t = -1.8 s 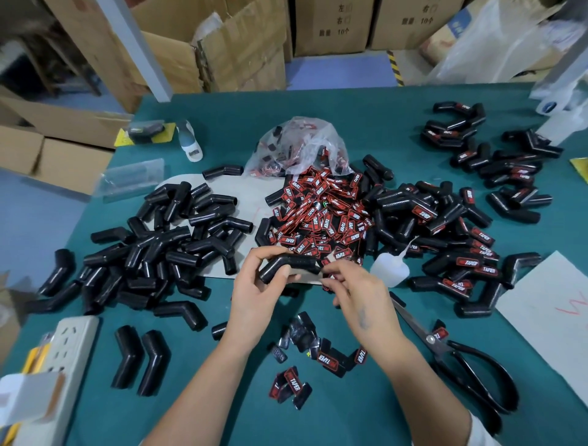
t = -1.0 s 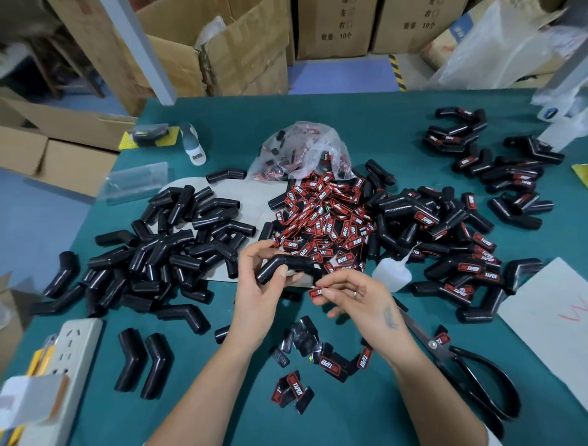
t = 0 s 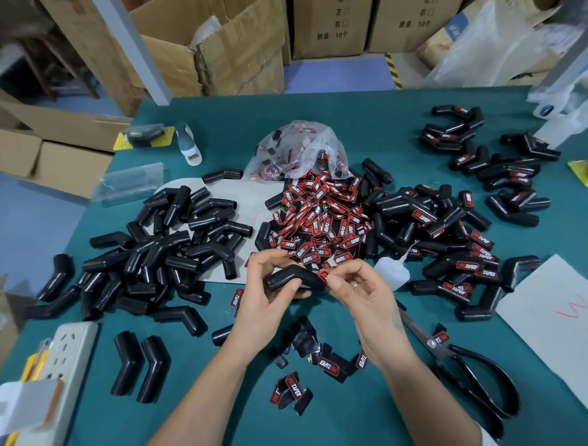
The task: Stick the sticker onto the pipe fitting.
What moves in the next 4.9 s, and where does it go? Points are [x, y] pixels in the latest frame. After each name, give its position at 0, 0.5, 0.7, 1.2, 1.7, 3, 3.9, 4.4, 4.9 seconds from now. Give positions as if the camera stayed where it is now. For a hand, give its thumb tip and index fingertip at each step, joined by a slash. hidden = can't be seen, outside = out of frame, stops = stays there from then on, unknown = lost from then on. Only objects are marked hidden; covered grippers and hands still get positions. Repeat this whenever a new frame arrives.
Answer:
red and black logo sticker: [324, 275] [327, 271] [327, 275] [325, 281] [320, 289] [314, 294] stops
left hand: [295, 275]/[286, 252] [290, 272]/[275, 242] [291, 270]/[277, 232] [297, 278]/[274, 234] [299, 286]/[277, 238] [305, 288]/[288, 242] [303, 288]/[289, 241] [304, 288]/[294, 242] [303, 289]/[282, 240]
right hand: [330, 276]/[329, 275] [330, 275]/[330, 275] [330, 277]/[328, 274] [325, 284]/[327, 283] [320, 289]/[323, 291] [315, 288]/[320, 291] stops

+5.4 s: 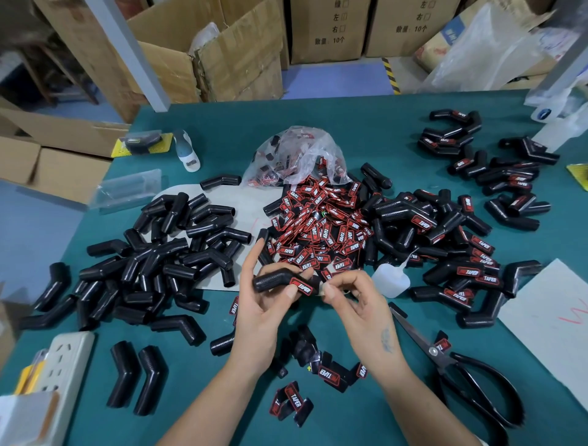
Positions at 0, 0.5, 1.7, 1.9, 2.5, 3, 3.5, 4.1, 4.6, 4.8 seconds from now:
black angled pipe fitting: [286, 278] [294, 284] [298, 289] [298, 288] [298, 288] [299, 290] [301, 290] [307, 287] [311, 282] [311, 282]
red and black logo sticker: [301, 286] [308, 287] [314, 293] [314, 291] [313, 291] [316, 294] stops
left hand: [295, 283]/[265, 242] [301, 286]/[288, 272] [306, 293]/[298, 280] [307, 292]/[298, 279] [307, 293]/[299, 278] [308, 295]/[301, 279] [308, 295]/[305, 279] [302, 294]/[304, 296] [304, 292]/[311, 287] [305, 292]/[312, 285]
right hand: [325, 287]/[326, 289] [313, 298]/[314, 289] [315, 299]/[316, 294] [314, 298]/[316, 295] [311, 295]/[311, 293] [313, 297]/[309, 294] [314, 296]/[310, 292] [313, 296]/[309, 295] [318, 293]/[309, 290] [321, 292]/[311, 291]

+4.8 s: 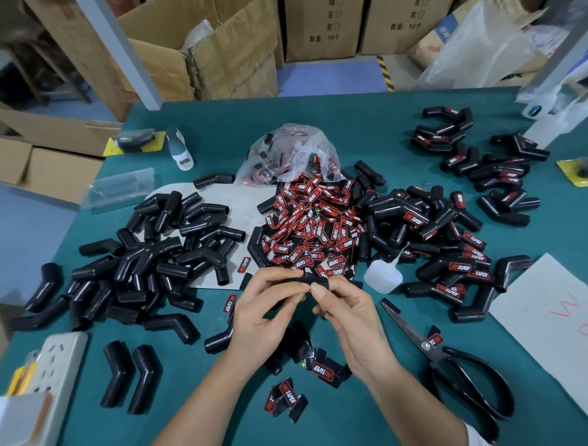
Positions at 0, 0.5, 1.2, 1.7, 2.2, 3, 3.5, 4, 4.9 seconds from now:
black angled pipe fitting: [305, 280] [304, 278] [285, 282] [286, 290] stops
left hand: [299, 290]/[306, 282] [298, 290]/[305, 282] [290, 283]/[295, 276] [296, 287]/[303, 279] [300, 288]/[303, 280] [299, 288]/[303, 279] [301, 290]/[303, 281] [300, 291]/[301, 281] [296, 287]/[301, 277]
right hand: [314, 288]/[304, 288] [317, 284]/[308, 294] [323, 282]/[323, 274] [316, 287]/[313, 275] stops

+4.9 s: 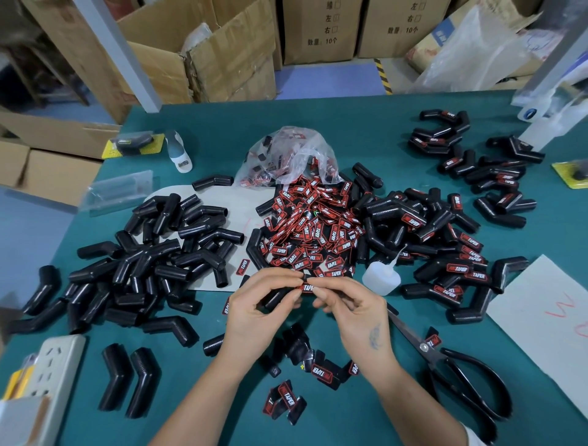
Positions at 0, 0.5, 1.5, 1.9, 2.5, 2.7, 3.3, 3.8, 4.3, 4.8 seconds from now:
black angled pipe fitting: [283, 292] [283, 287] [295, 288] [300, 290] [299, 288] [301, 290] [298, 289] [299, 289] [297, 291] [292, 290]
right hand: [316, 287]/[313, 276] [315, 287]/[313, 276] [315, 287]/[320, 264] [311, 292]/[316, 264] [315, 291]/[318, 265] [309, 297]/[315, 268] [321, 290]/[318, 267] [319, 292]/[319, 272] [310, 296]/[316, 269] [318, 290]/[317, 268]

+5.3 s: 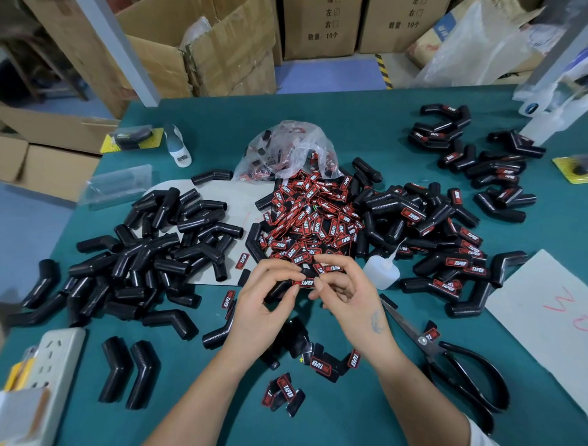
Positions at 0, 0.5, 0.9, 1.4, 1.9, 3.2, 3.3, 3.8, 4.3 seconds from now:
right hand: [316, 279]/[317, 257] [312, 289]/[315, 260] [303, 289]/[314, 254] [306, 286]/[316, 255] [305, 290]/[315, 257] [311, 281]/[307, 273] stops

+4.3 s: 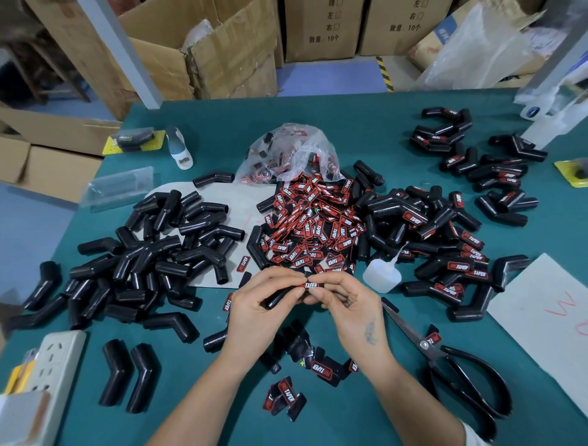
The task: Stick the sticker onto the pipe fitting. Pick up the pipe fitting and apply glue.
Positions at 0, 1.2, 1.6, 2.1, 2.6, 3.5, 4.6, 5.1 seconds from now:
black angled pipe fitting: [286, 291] [287, 285] [277, 271] [409, 192] [422, 194] stops
red and black logo sticker: [311, 285] [306, 281] [290, 266] [429, 198] stops
black angled pipe fitting: [210, 254] [210, 254] [210, 254] [210, 254] [210, 254] [246, 258] [307, 278] [284, 262]
white glue bottle with nozzle: [382, 275] [382, 275] [382, 275] [382, 275] [382, 275] [382, 275] [347, 281] [359, 268]
left hand: [299, 287]/[303, 278] [293, 284]/[303, 276] [283, 274]/[286, 261] [405, 201]/[413, 179] [317, 246]/[322, 218] [244, 261]/[252, 241] [299, 288]/[296, 263] [287, 282]/[279, 242]
right hand: [314, 284]/[310, 276] [321, 279]/[314, 268] [318, 282]/[317, 268] [316, 293]/[311, 282] [385, 293]/[383, 291] [392, 274]/[418, 249] [340, 283]/[334, 264] [351, 275]/[353, 248]

